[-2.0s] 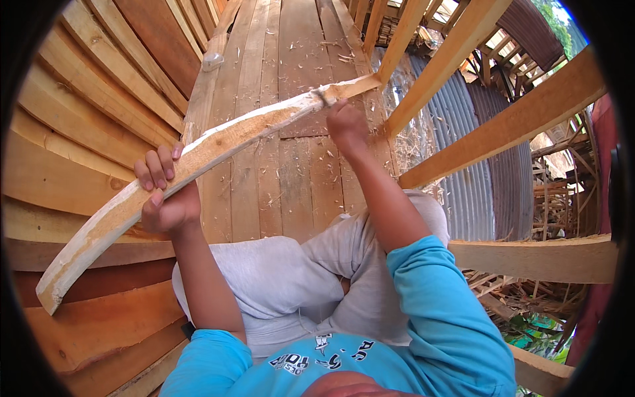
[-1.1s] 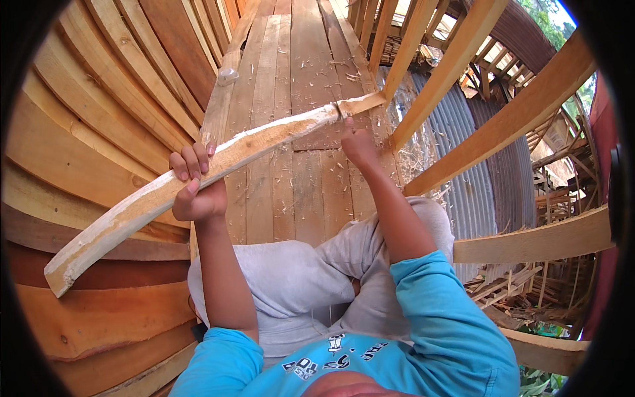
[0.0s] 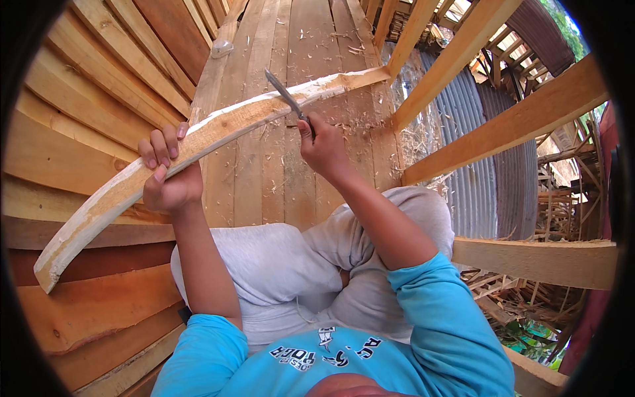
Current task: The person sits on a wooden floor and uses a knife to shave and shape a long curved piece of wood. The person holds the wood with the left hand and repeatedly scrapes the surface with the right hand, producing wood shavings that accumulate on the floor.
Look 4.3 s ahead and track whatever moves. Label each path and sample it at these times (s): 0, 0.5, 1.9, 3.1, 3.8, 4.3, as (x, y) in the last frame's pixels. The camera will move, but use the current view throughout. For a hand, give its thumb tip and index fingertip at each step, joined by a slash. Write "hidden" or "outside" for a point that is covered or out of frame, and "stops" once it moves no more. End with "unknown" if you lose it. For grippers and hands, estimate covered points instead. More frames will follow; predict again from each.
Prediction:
knife: (296, 107) (307, 99) (309, 105) (327, 93) (303, 98) (280, 106)
right hand: (315, 115)/(314, 131) (318, 103)/(316, 120) (333, 103)/(330, 122) (343, 95)/(343, 110) (322, 100)/(324, 115) (309, 100)/(315, 121)

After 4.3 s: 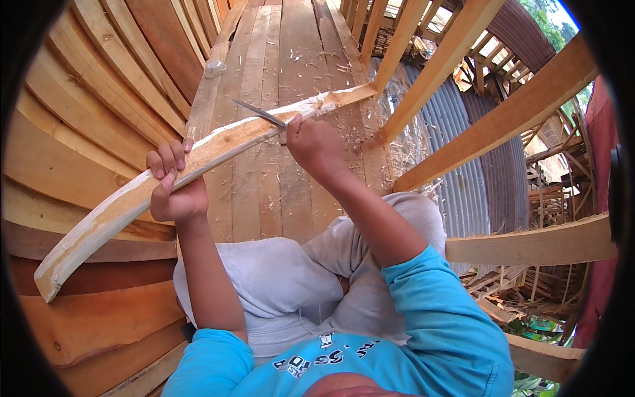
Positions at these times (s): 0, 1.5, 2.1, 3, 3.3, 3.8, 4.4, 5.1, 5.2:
knife: (278, 122) (316, 108) (339, 105) (316, 117) (322, 108) (341, 106) (340, 107) (324, 111) (340, 104)
right hand: (306, 116)/(311, 135) (332, 108)/(333, 125) (347, 112)/(345, 128) (347, 112)/(346, 126) (342, 110)/(340, 125) (348, 111)/(346, 127) (348, 112)/(343, 129) (343, 114)/(338, 127) (342, 113)/(338, 126)

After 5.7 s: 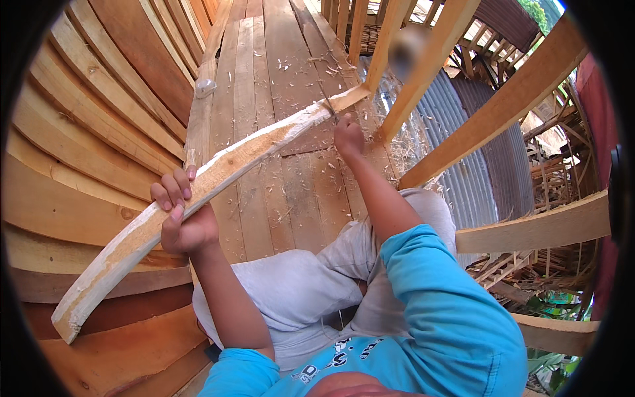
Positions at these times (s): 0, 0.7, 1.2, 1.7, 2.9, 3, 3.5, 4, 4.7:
long curved piece of wood: (211, 176) (212, 174) (211, 174) (213, 173) (206, 177) (199, 182) (201, 181) (214, 178) (210, 178)
knife: (333, 112) (339, 108) (334, 105) (339, 112) (330, 108) (325, 111) (331, 118) (327, 124) (329, 115)
left hand: (178, 213)/(166, 206) (178, 213)/(165, 205) (177, 214)/(164, 207) (177, 214)/(164, 206) (148, 202)/(157, 203) (146, 213)/(152, 211) (168, 210)/(142, 169) (174, 208)/(167, 205) (153, 230)/(143, 226)
right hand: (345, 112)/(341, 127) (345, 112)/(339, 122) (333, 108)/(334, 131) (339, 108)/(338, 127) (335, 116)/(335, 120) (332, 119)/(334, 118) (342, 129)/(346, 125) (331, 138)/(339, 150) (315, 114)/(327, 137)

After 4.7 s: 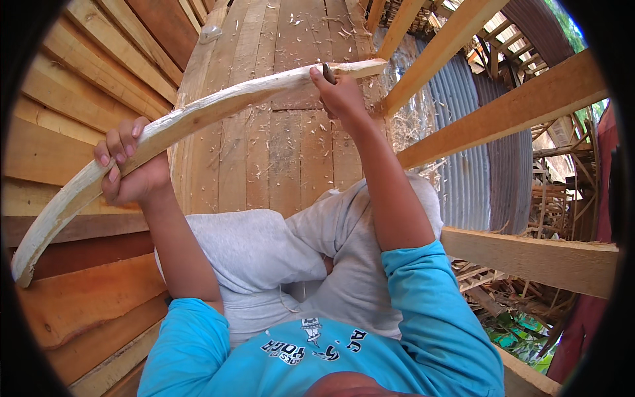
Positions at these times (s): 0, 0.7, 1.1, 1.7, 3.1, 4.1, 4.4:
knife: (328, 73) (318, 66) (306, 73) (274, 77) (282, 75) (289, 68) (291, 69)
left hand: (113, 174)/(106, 169) (122, 170)/(112, 166) (121, 163)/(117, 156) (122, 164)/(127, 159) (123, 175)/(125, 166) (113, 148)/(122, 142) (117, 150)/(126, 147)
right hand: (312, 71)/(322, 96) (310, 70)/(313, 90) (311, 81)/(314, 85) (295, 72)/(299, 94) (303, 74)/(308, 95) (306, 68)/(310, 93) (307, 69)/(312, 91)

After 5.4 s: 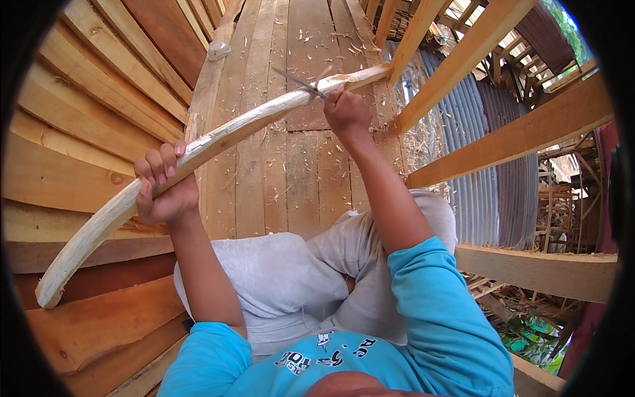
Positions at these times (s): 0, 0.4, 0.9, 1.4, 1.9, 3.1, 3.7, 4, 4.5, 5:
knife: (316, 91) (352, 85) (356, 87) (342, 87) (326, 88) (293, 102) (320, 92) (331, 85) (354, 89) (345, 87)
left hand: (143, 188)/(149, 185) (145, 186)/(151, 184) (145, 187)/(151, 185) (145, 187)/(151, 183) (158, 179)/(161, 177) (147, 195)/(151, 189) (153, 190)/(155, 183) (149, 190)/(154, 184) (153, 190)/(155, 185) (145, 182)/(150, 182)
right hand: (328, 91)/(328, 114) (358, 88)/(355, 109) (364, 94)/(362, 104) (358, 89)/(357, 104) (341, 94)/(341, 109) (313, 98)/(315, 120) (326, 106)/(331, 116) (333, 94)/(334, 111) (353, 97)/(352, 111) (344, 98)/(338, 117)

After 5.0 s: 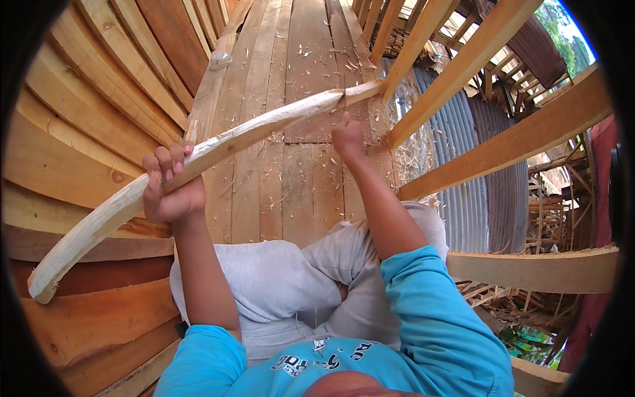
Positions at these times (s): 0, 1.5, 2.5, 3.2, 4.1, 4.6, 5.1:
knife: (344, 101) (291, 112) (287, 123) (288, 122) (298, 111) (327, 101) (363, 87)
left hand: (153, 179)/(156, 180) (158, 164)/(163, 170) stops
right hand: (343, 111)/(336, 130) (296, 122)/(302, 135) (313, 114)/(315, 130) (295, 131)/(304, 138) (308, 121)/(313, 130) (331, 111)/(332, 119) (361, 93)/(358, 100)

